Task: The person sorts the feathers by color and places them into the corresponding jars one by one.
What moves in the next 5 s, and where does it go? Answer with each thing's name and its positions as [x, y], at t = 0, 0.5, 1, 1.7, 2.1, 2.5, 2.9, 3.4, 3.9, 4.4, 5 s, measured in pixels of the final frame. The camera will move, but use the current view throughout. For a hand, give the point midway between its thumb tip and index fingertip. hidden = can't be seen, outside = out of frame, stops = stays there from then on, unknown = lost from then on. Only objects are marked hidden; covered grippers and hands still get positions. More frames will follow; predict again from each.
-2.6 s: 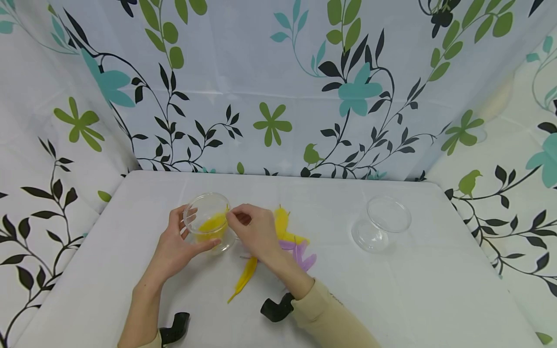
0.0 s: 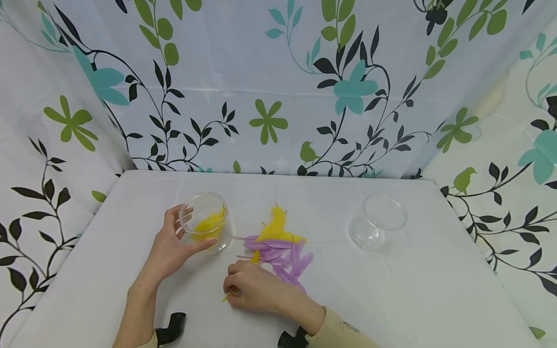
yellow feather: [240, 283] [236, 292] [235, 293] [245, 282] [247, 283] [244, 273] [245, 267] [245, 242] [245, 226] [230, 219] [217, 217]
right hand: [226, 294] [226, 296] [227, 295] [229, 281] [233, 270] [237, 262] [241, 255] [250, 239] [262, 224] [249, 215] [239, 206]

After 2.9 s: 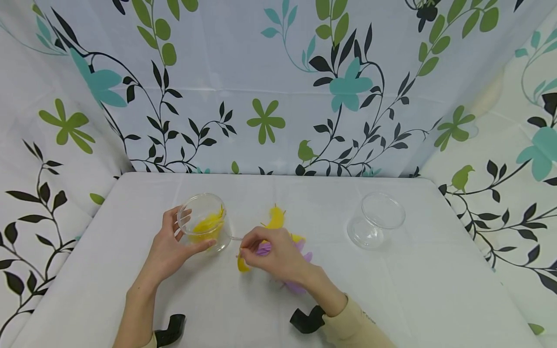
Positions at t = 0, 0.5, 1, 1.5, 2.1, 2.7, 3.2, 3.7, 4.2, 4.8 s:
yellow feather: [243, 264] [242, 239] [242, 223] [227, 216] [214, 215] [209, 224] [204, 225] stops
right hand: [238, 252] [247, 236] [259, 221] [246, 211] [236, 203] [221, 217] [214, 226] [216, 230] [234, 218] [263, 207]

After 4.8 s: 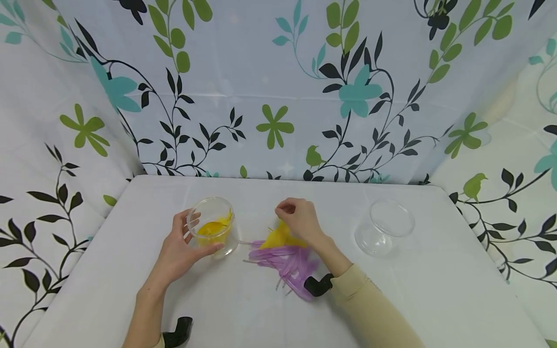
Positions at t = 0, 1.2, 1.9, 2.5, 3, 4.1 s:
yellow feather: [283, 229] [278, 236] [279, 239] [278, 236] [270, 231] [262, 216]
right hand: [271, 211] [268, 228] [272, 226] [271, 222] [269, 220] [274, 214]

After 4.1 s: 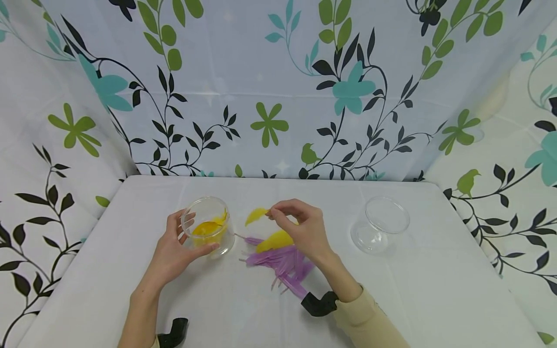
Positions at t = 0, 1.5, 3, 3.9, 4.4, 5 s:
yellow feather: [256, 215] [219, 223] [204, 229] stops
right hand: [268, 213] [229, 220] [216, 234] [262, 217] [299, 207] [300, 218]

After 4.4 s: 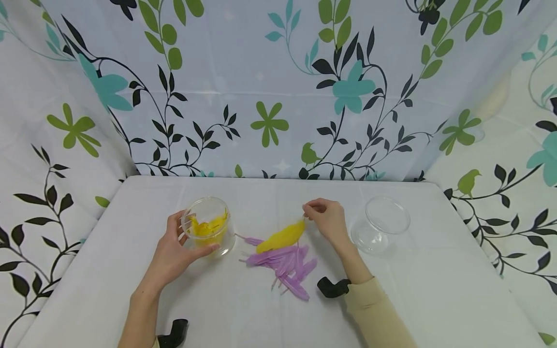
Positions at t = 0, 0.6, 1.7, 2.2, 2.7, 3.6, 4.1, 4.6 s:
yellow feather: [283, 236] [285, 235] [279, 235] [281, 228] [277, 226] [265, 212] [250, 212] [234, 220]
right hand: [299, 206] [300, 217] [301, 230] [298, 225] [294, 221] [286, 212] [274, 215] [255, 220]

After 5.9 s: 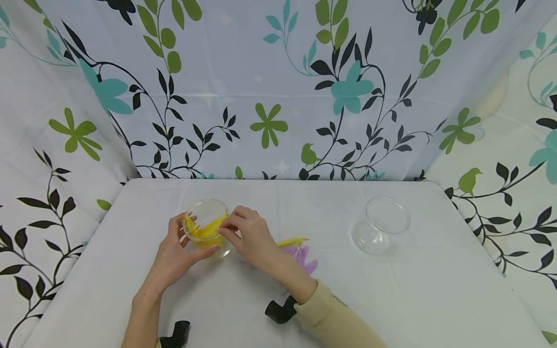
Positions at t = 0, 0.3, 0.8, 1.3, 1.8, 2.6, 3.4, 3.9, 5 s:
yellow feather: [285, 243] [285, 243] [285, 243] [285, 243] [285, 243] [279, 245] [280, 238] [280, 230] [265, 224]
right hand: [216, 231] [215, 232] [221, 237] [258, 229] [292, 224] [303, 237] [303, 238] [303, 236] [297, 223]

